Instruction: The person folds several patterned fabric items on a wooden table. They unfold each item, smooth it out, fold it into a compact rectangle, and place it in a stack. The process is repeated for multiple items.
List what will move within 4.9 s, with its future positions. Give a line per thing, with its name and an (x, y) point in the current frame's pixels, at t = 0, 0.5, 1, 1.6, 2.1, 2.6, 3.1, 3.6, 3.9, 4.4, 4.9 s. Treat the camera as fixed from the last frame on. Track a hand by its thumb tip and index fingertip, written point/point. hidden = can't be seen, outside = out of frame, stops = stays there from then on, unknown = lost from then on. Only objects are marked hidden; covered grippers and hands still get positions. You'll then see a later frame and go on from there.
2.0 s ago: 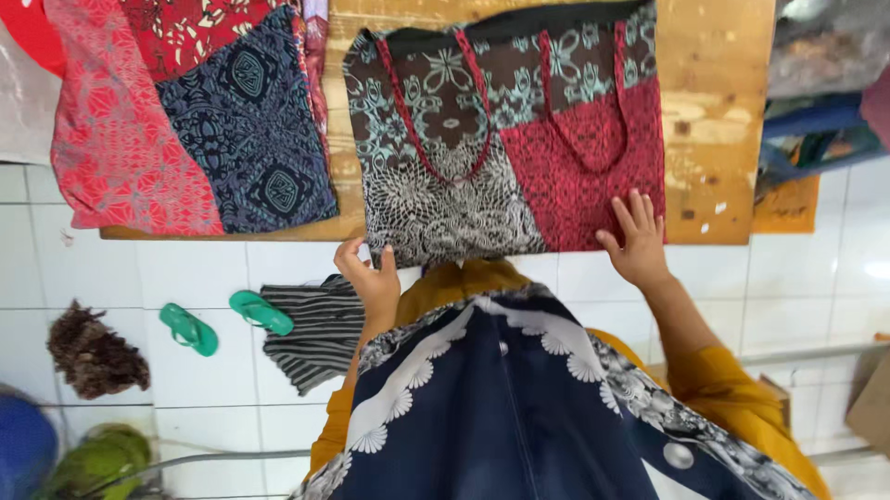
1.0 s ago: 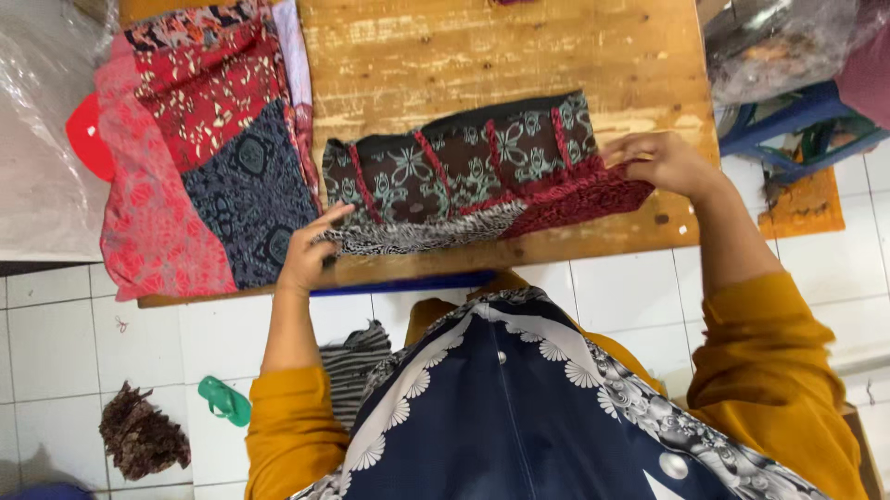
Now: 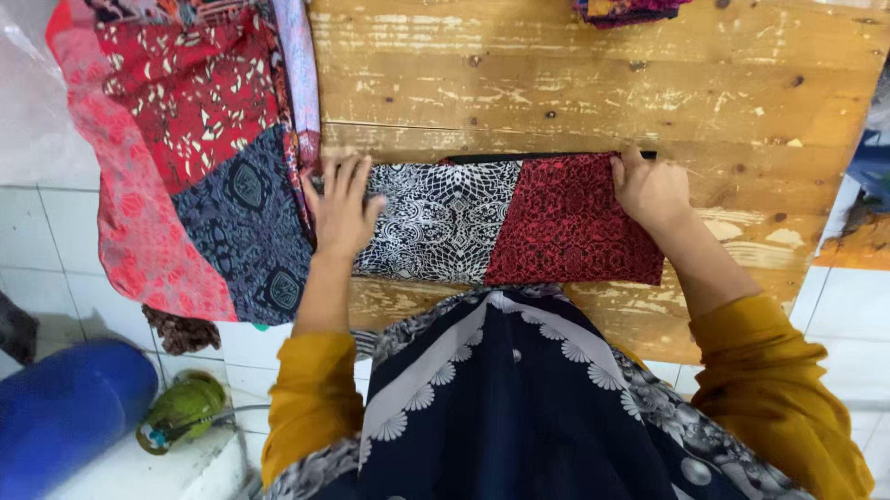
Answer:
red, black and brown patchwork fabric tote bag: (494, 221) (506, 234) (461, 223) (433, 218) (419, 199) (412, 192) (398, 182) (432, 169) (445, 171) (433, 191) (468, 187)
left hand: (376, 200)/(361, 166) (367, 204)/(364, 188) (376, 276)/(360, 251) (378, 241)/(372, 237) (377, 253)/(376, 252) (380, 250)/(366, 242) (400, 281)/(351, 244) (442, 312)/(443, 277) (437, 303)/(444, 272) (428, 305)/(443, 282) (443, 316)/(440, 300)
right hand: (617, 168)/(630, 161) (645, 181)/(659, 168) (503, 82)/(499, 68) (405, 135)/(407, 89) (432, 55)/(440, 21) (381, 186)/(366, 139) (441, 289)/(417, 256) (523, 317)/(495, 303) (519, 317)/(520, 306) (535, 322)/(518, 302) (539, 288)/(539, 280)

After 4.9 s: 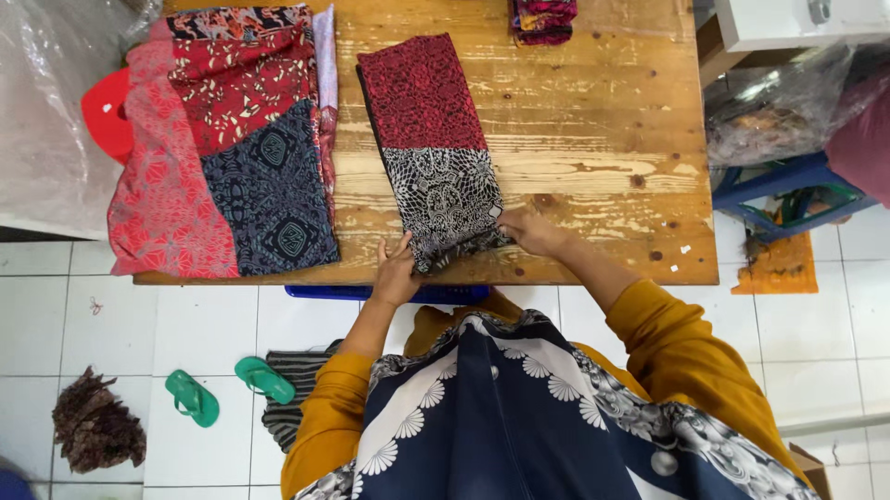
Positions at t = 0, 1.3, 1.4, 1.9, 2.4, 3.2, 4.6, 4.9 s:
red, black and brown patchwork fabric tote bag: (434, 153) (427, 157) (428, 159) (422, 154) (411, 148) (414, 156) (426, 189) (429, 195)
left hand: (425, 278)/(421, 266) (418, 239)/(417, 251) (419, 239)/(417, 252) (436, 240)/(423, 226) (400, 221)/(397, 222) (421, 204)/(419, 165) (421, 215)/(412, 190) (417, 215)/(411, 194)
right hand: (503, 233)/(502, 232) (489, 256)/(470, 221) (490, 258)/(467, 231) (501, 235)/(490, 223) (473, 172)/(473, 162) (439, 160)/(425, 149) (443, 181)/(425, 164) (449, 205)/(434, 177)

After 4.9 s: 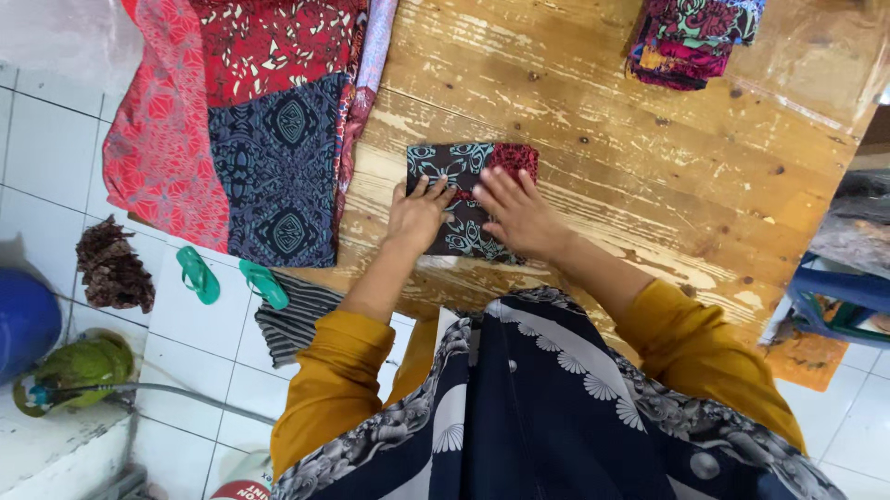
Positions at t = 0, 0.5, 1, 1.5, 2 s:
red, black and brown patchwork fabric tote bag: (470, 200) (471, 205) (460, 230) (463, 215) (451, 219)
left hand: (448, 215)/(451, 187) (443, 197)/(450, 183) (452, 231)/(450, 224) (471, 246)/(461, 217) (471, 259)/(456, 234)
right hand: (486, 225)/(483, 185) (508, 173)/(494, 144) (495, 254)/(491, 228) (509, 209)/(502, 194) (488, 245)/(470, 214)

